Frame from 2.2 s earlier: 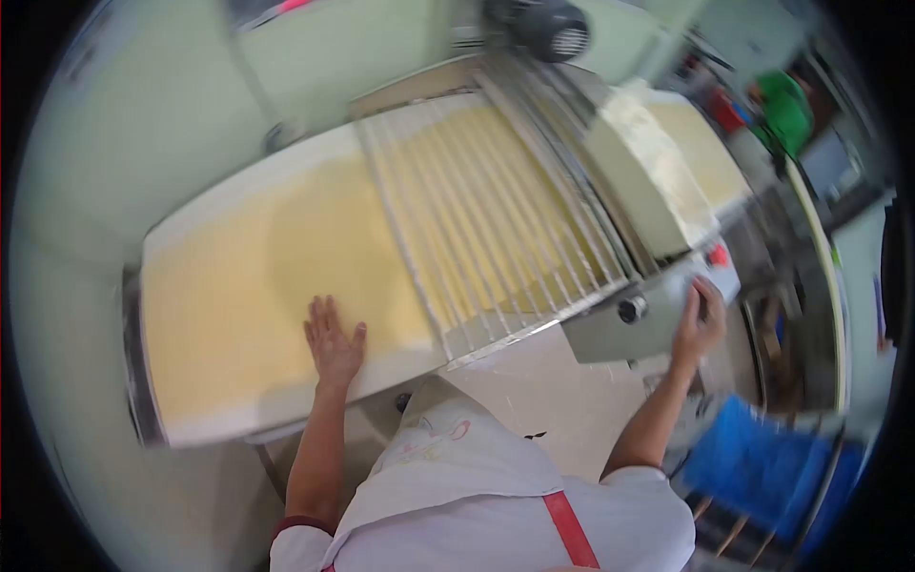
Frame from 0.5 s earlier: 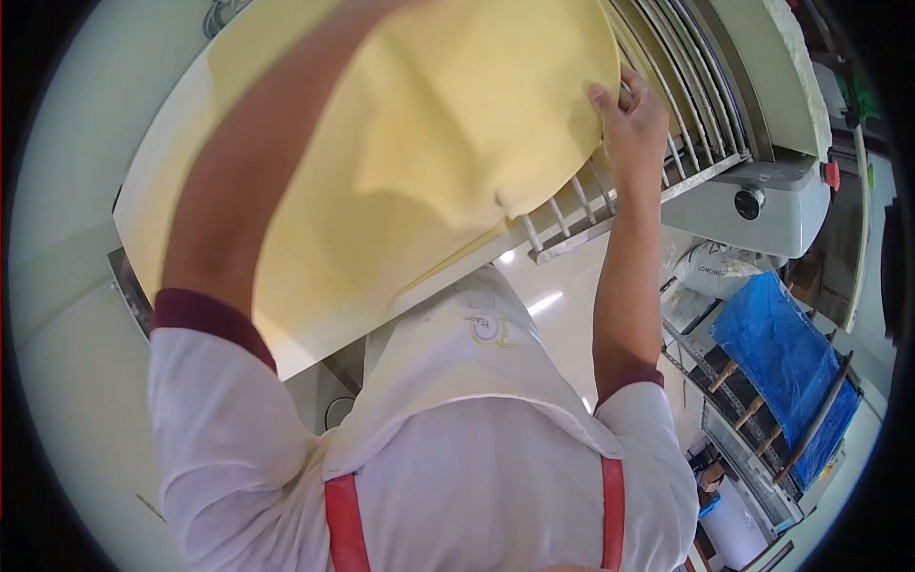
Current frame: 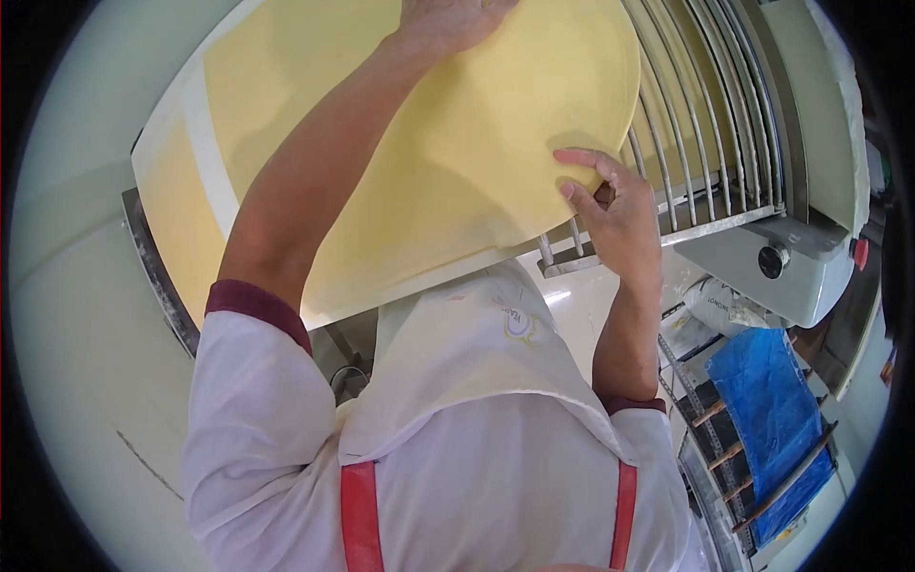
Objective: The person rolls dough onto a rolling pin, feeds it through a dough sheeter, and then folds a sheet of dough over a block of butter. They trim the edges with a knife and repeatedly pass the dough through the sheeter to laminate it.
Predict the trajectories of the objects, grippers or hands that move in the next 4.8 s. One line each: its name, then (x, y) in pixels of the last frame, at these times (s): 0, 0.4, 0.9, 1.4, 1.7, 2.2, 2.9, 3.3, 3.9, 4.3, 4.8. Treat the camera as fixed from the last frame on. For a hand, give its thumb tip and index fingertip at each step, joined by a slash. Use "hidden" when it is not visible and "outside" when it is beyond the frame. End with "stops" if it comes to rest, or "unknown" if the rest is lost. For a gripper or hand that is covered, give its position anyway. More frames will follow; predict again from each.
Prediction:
large yellow dough sheet: (436, 136) (435, 133) (433, 102) (384, 104) (314, 137) (225, 181) (349, 166) (291, 181) (225, 224) (218, 239) (197, 236)
right hand: (567, 189)/(563, 159) (860, 287)/(866, 275) (865, 248)/(875, 237) (864, 249)/(873, 239) (860, 256)/(872, 247) (856, 276)/(868, 267) (459, 198)/(486, 181) (347, 259)/(353, 232) (284, 287)/(264, 276) (288, 287)/(271, 279) (276, 296)/(268, 280)

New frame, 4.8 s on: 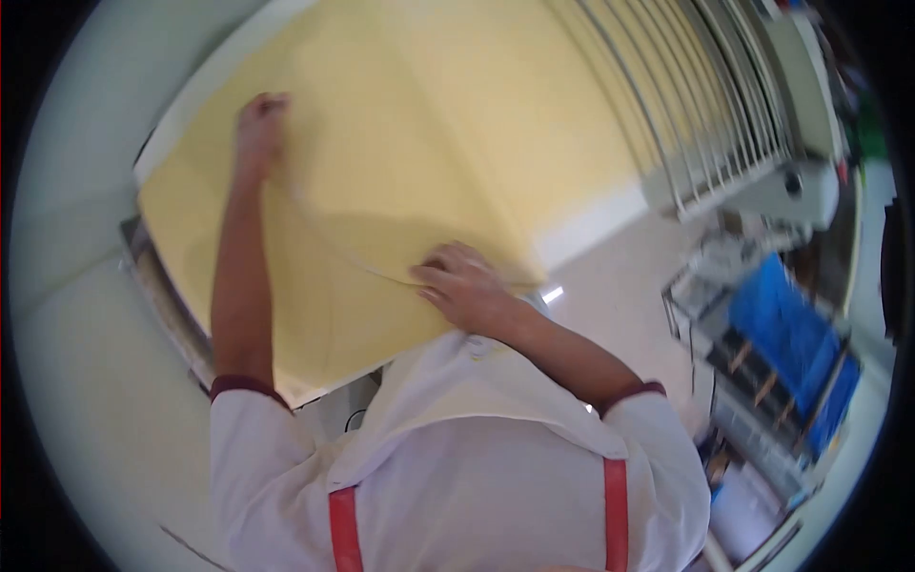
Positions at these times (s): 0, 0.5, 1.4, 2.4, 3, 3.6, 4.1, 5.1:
large yellow dough sheet: (329, 207) (322, 208) (309, 223) (307, 205) (311, 209) (316, 202) (333, 236) (310, 212)
left hand: (285, 98)/(282, 111) (292, 159)/(284, 173) (198, 150)/(195, 156) (187, 82)/(181, 121) (225, 97)/(218, 115) (201, 99)/(197, 102) (312, 233)/(273, 206) (502, 205)/(469, 157)
right hand: (431, 285)/(419, 266) (345, 41)/outside (231, 215)/(231, 174) (278, 260)/(286, 252) (312, 250)/(301, 227) (318, 243)/(313, 230) (336, 214)/(328, 198) (657, 145)/(663, 144)

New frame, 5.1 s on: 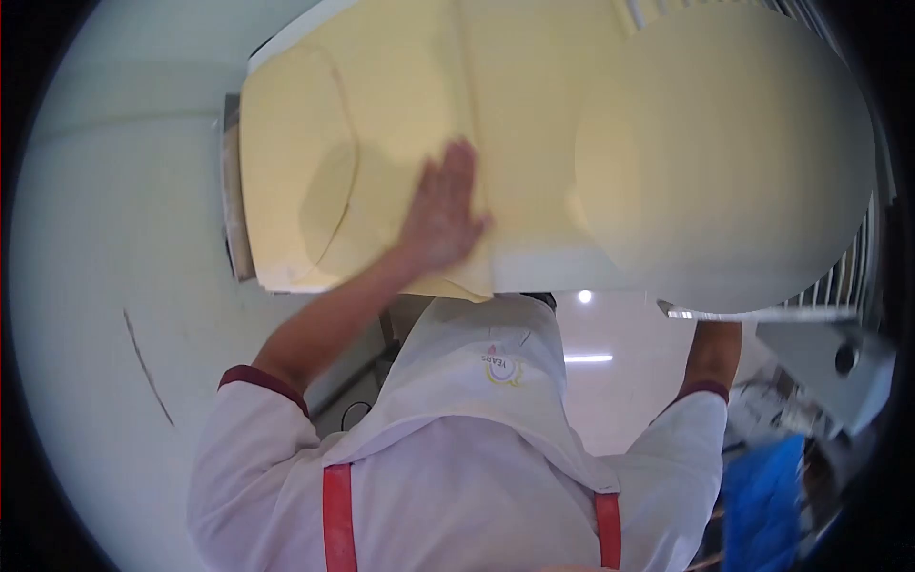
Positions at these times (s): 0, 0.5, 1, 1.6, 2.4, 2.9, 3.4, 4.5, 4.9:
green-handled knife: hidden hidden (602, 256) (355, 94) (343, 74) (342, 85) (354, 118) (355, 164) (373, 189)
small strip of trimmed dough: hidden hidden hidden hidden hidden hidden (323, 148) (309, 181) (305, 184)
left hand: (487, 209)/(470, 151) (348, 130)/(324, 101) (348, 218)/(322, 172) (314, 105)/(327, 92) (322, 90)/(322, 92) (322, 89)/(323, 94) (313, 103)/(310, 101) (304, 170)/(295, 162) (301, 176)/(292, 166)
right hand: (737, 247)/(743, 250) (700, 266)/(696, 273) (573, 214)/(578, 206) (330, 140)/(327, 128) (341, 71)/(342, 66) (344, 85)/(342, 79) (350, 112)/(349, 107) (352, 153)/(350, 151) (369, 167)/(367, 165)

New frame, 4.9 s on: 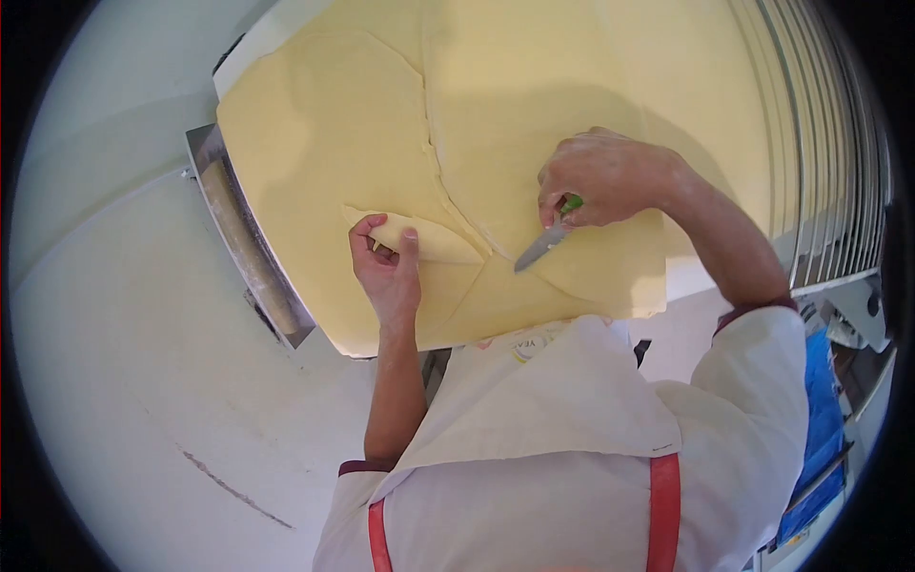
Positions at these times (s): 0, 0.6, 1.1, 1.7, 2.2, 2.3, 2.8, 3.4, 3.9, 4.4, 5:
green-handled knife: (552, 235) (566, 198) (566, 198) (566, 198) (566, 198) (566, 198) (566, 198) (566, 198) (566, 198) (566, 212) (745, 303)
small strip of trimmed dough: (422, 239) (385, 25) (384, 8) outside outside outside outside outside outside outside outside
left hand: (410, 229)/(385, 217) (377, 47)/(347, 22) (447, 73)/(387, 25) (447, 76)/(395, 25) (454, 50)/(405, 0) (449, 41)/outside (454, 25)/outside (446, 81)/(387, 29) (461, 124)/(408, 67) (443, 91)/(401, 38) (468, 104)/(448, 54)
right hand: (563, 215)/(551, 209) outside outside outside outside outside outside outside outside (605, 219)/(597, 174) (747, 300)/(744, 294)

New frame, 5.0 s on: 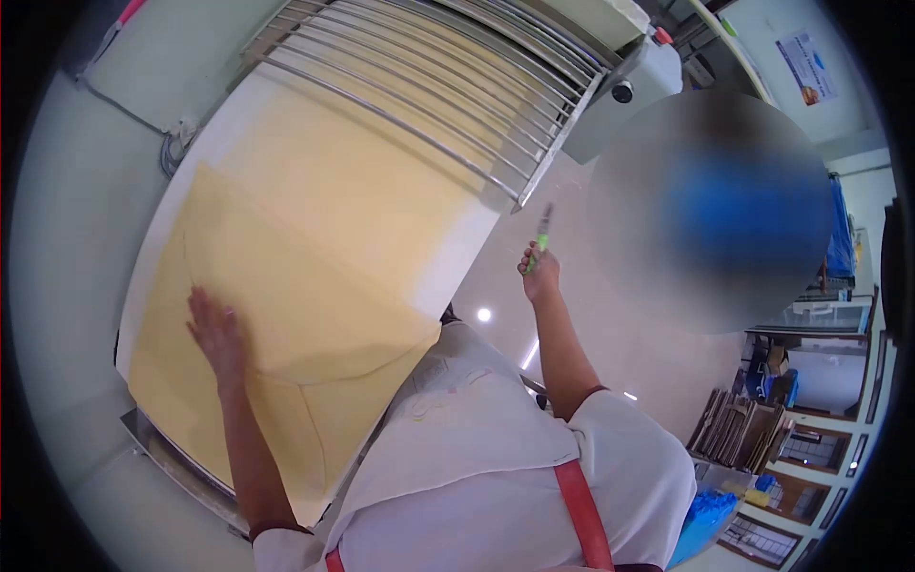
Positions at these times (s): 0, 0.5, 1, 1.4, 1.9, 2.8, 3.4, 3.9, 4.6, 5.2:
large yellow dough sheet: (272, 343) (272, 343) (272, 343) (272, 343) (272, 343) (279, 337) (261, 346) (264, 351) (275, 351) (262, 392)
left hand: (232, 304)/(208, 283) (250, 214)/(213, 207) (400, 333)/(356, 314) (253, 385)/(223, 387) (290, 336)/(251, 327) (151, 418)/(154, 404) (169, 446)/(179, 426) (194, 453)/(204, 435) (274, 536)/(276, 518) (306, 536)/(286, 520)
right hand: (536, 238)/(531, 237) (540, 141)/(535, 143) (674, 26)/(671, 16) (672, 25)/(656, 20) (657, 33)/(656, 26) (326, 234)/(318, 190) (222, 476)/(192, 460) (221, 471)/(194, 457) (287, 543)/(265, 536) (293, 545)/(282, 544)

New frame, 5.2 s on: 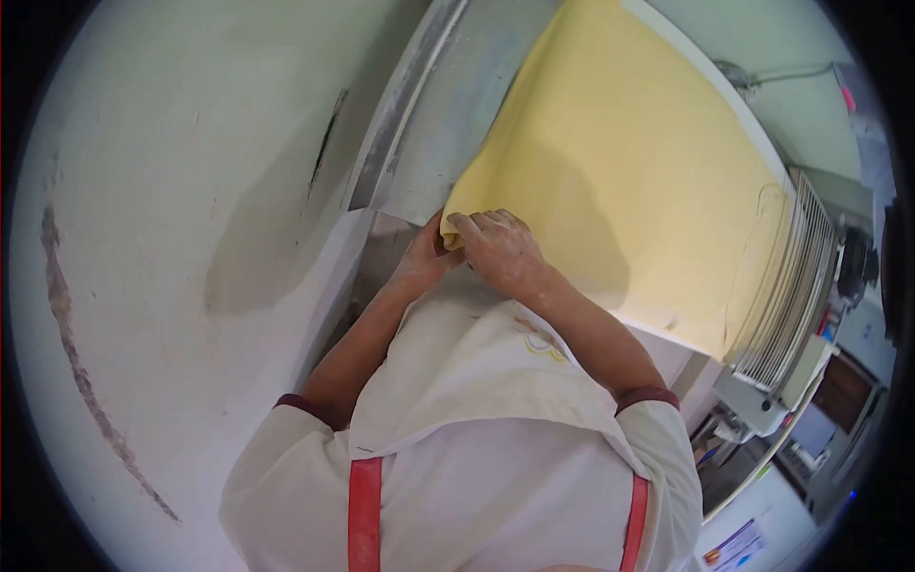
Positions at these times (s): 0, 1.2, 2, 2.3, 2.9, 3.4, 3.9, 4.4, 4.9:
large yellow dough sheet: (622, 186) (642, 206) (711, 243) (704, 260) (699, 208) (767, 240) (789, 286) (755, 279) (750, 273)
left hand: (471, 254)/(460, 208) (442, 187)/(453, 187) (703, 56)/(690, 47) (727, 116)/(722, 94) (730, 95)/(714, 86) (810, 120)/(790, 97) (836, 189)/(823, 178) (797, 170)/(789, 148) (761, 251)/(773, 227)
right hand: (468, 243)/(461, 221) (464, 220)/(476, 200) (661, 296)/(667, 282) (668, 320)/(666, 303) (639, 298)/(645, 294) (731, 342)/(739, 327) (769, 357)/(777, 347) (748, 366)/(754, 359) (774, 396)/(792, 404)

